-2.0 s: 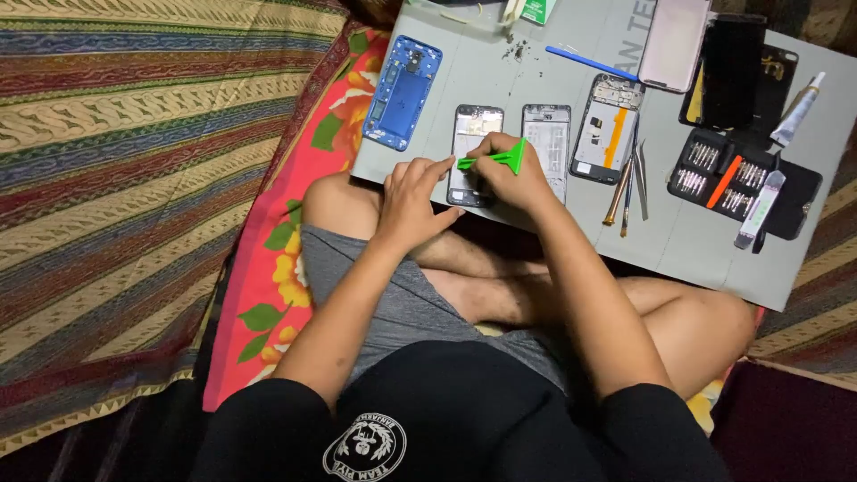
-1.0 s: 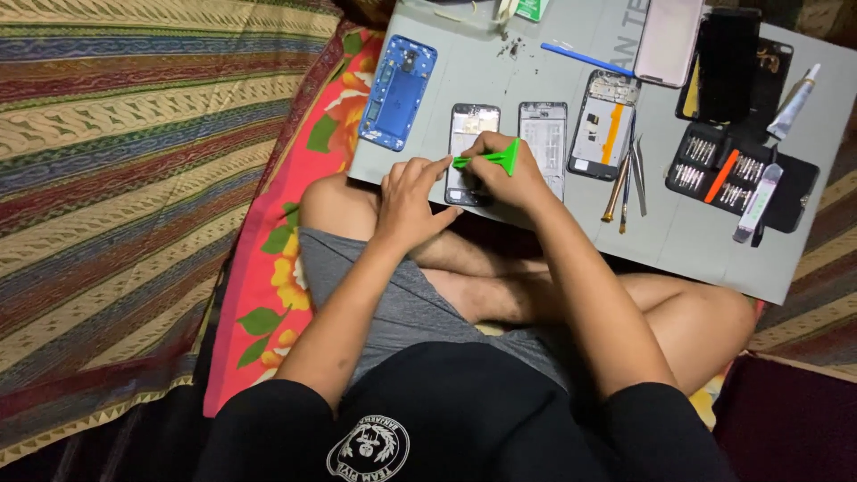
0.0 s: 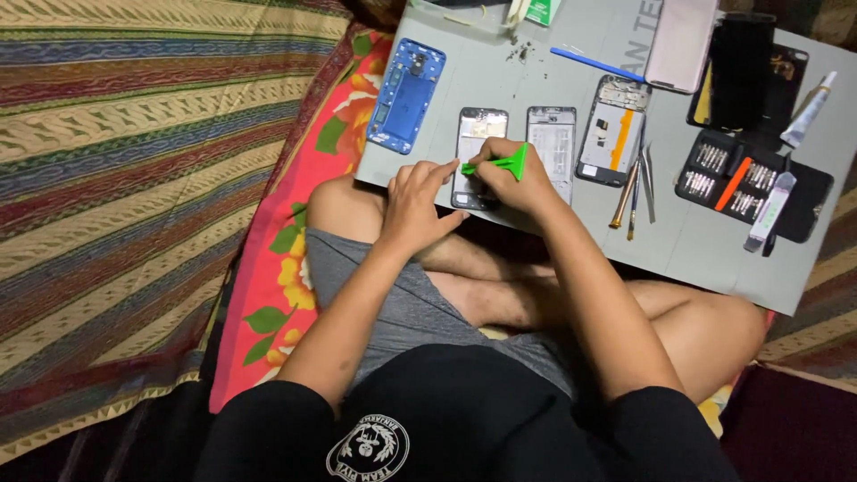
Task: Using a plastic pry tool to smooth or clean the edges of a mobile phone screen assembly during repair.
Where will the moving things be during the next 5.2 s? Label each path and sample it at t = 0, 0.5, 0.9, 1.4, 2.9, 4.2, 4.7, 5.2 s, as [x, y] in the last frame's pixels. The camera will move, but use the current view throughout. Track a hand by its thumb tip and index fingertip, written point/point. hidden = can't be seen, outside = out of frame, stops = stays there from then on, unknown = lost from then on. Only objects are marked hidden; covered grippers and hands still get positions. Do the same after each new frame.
green plastic pry tool: [499, 165] [501, 163] [502, 142] [499, 127] [484, 132] [483, 131] [476, 140] [483, 130]
right hand: [483, 171]/[479, 170] [482, 172]/[479, 165] [483, 155]/[480, 146] [481, 142]/[479, 150] [476, 154]/[472, 161] [470, 145]/[470, 156] [466, 157]/[471, 167] [462, 150]/[466, 157]

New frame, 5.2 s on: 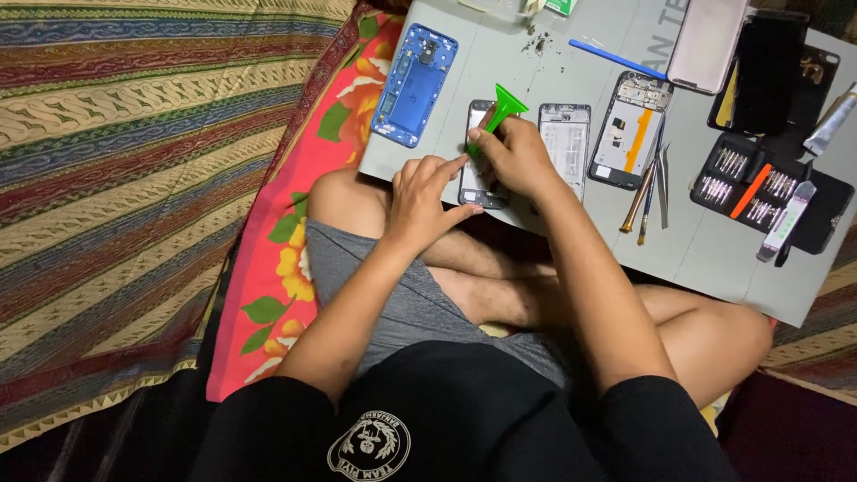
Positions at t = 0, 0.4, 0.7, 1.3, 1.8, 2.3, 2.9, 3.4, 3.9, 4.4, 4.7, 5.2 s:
green plastic pry tool: [495, 119] [497, 111] [493, 121] [494, 126] [498, 121] [504, 113] [501, 117] [489, 124] [486, 128] [490, 121] [490, 122] [529, 149]
right hand: [473, 140]/[476, 147] [475, 136]/[479, 140] [477, 145]/[479, 146] [479, 146]/[480, 149] [476, 140]/[479, 144] [480, 126]/[483, 135] [475, 134]/[478, 143] [472, 142]/[477, 147] [470, 148]/[474, 151] [472, 140]/[478, 147] [474, 142]/[481, 147] [495, 156]/[503, 140]

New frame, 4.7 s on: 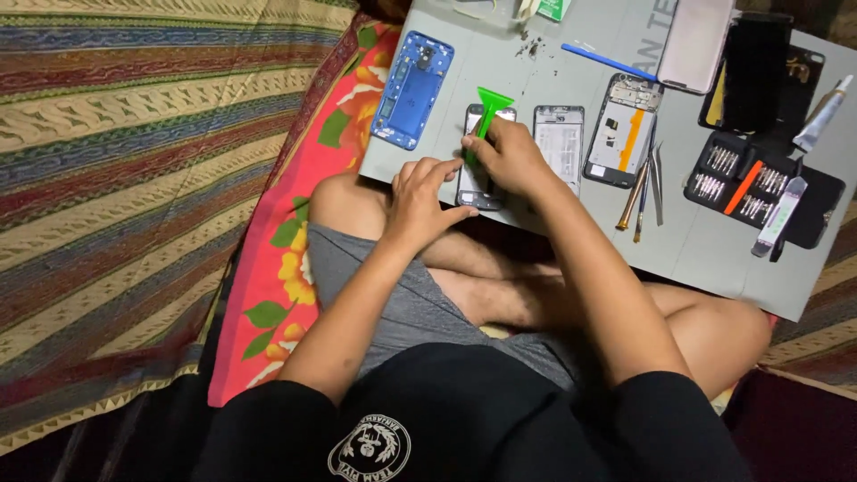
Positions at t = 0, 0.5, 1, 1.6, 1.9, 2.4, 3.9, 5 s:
green plastic pry tool: [485, 122] [523, 148] [508, 191] [512, 181] [510, 170] [511, 164] [510, 171] [500, 202]
right hand: [470, 142]/[477, 147] [490, 155]/[498, 140] [480, 182]/[491, 181] [482, 177]/[496, 178] [483, 172]/[497, 172] [486, 172]/[496, 167] [486, 178]/[495, 172] [477, 190]/[489, 193]

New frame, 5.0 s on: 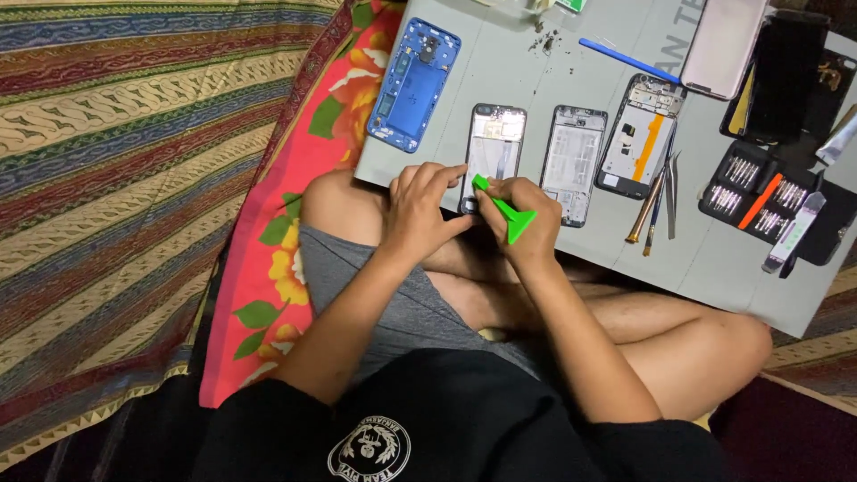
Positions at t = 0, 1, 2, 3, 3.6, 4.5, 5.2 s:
green plastic pry tool: [503, 208] [483, 222] [487, 221] [497, 221] [497, 220] [497, 213] [509, 203]
right hand: [479, 193]/[493, 198] [472, 199]/[477, 204] [480, 194]/[480, 207] [486, 194]/[485, 203] [485, 195]/[484, 201] [484, 187]/[483, 191] [489, 191]/[489, 194]

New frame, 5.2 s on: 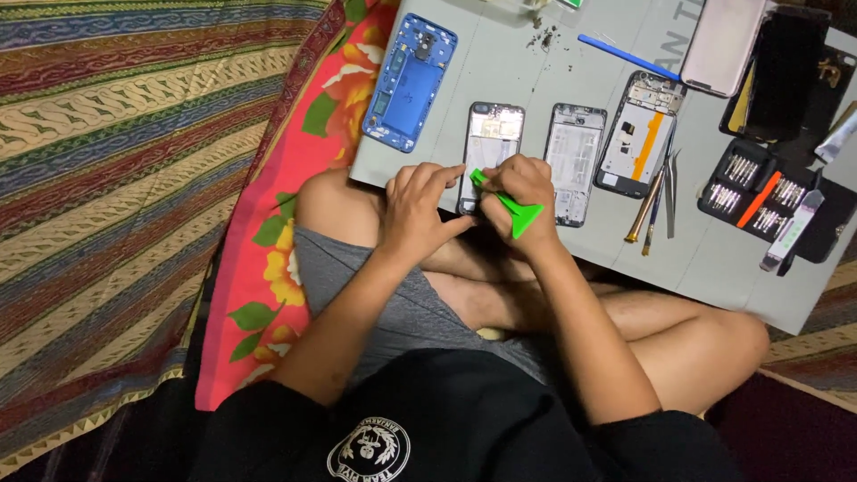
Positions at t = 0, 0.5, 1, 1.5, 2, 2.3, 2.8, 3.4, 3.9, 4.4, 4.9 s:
green plastic pry tool: [506, 202] [509, 201] [514, 195] [518, 175] [517, 172] [519, 168] [517, 169] [516, 166] [516, 168] [535, 203] [523, 174]
right hand: [486, 190]/[485, 193] [485, 188]/[489, 192] [488, 187]/[491, 190] [493, 185]/[498, 186] [494, 184]/[497, 185] [495, 183]/[498, 183] [492, 183]/[496, 182] [493, 185]/[494, 183] [492, 188]/[489, 183] [508, 199]/[511, 188] [491, 179]/[500, 178]

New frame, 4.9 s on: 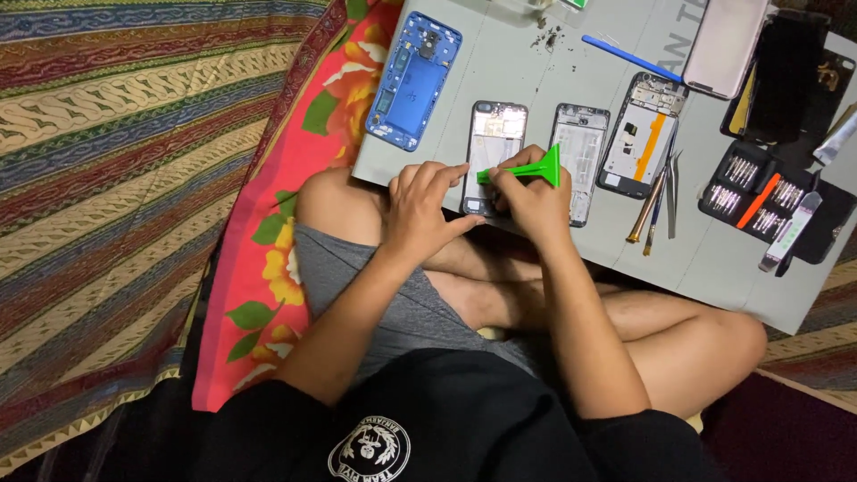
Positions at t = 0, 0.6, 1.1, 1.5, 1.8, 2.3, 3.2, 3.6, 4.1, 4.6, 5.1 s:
green plastic pry tool: [525, 170] [517, 158] [526, 151] [515, 149] [507, 152] [520, 133] [505, 138] [511, 123] [495, 127] [514, 124] [523, 119]
right hand: [493, 175]/[501, 175] [486, 170]/[491, 175] [497, 161]/[495, 166] [492, 164]/[490, 168] [488, 170]/[486, 172] [496, 146]/[495, 154] [482, 159]/[483, 165] [486, 136]/[488, 148] [480, 158]/[478, 157] [483, 136]/[487, 145] [491, 135]/[492, 145]

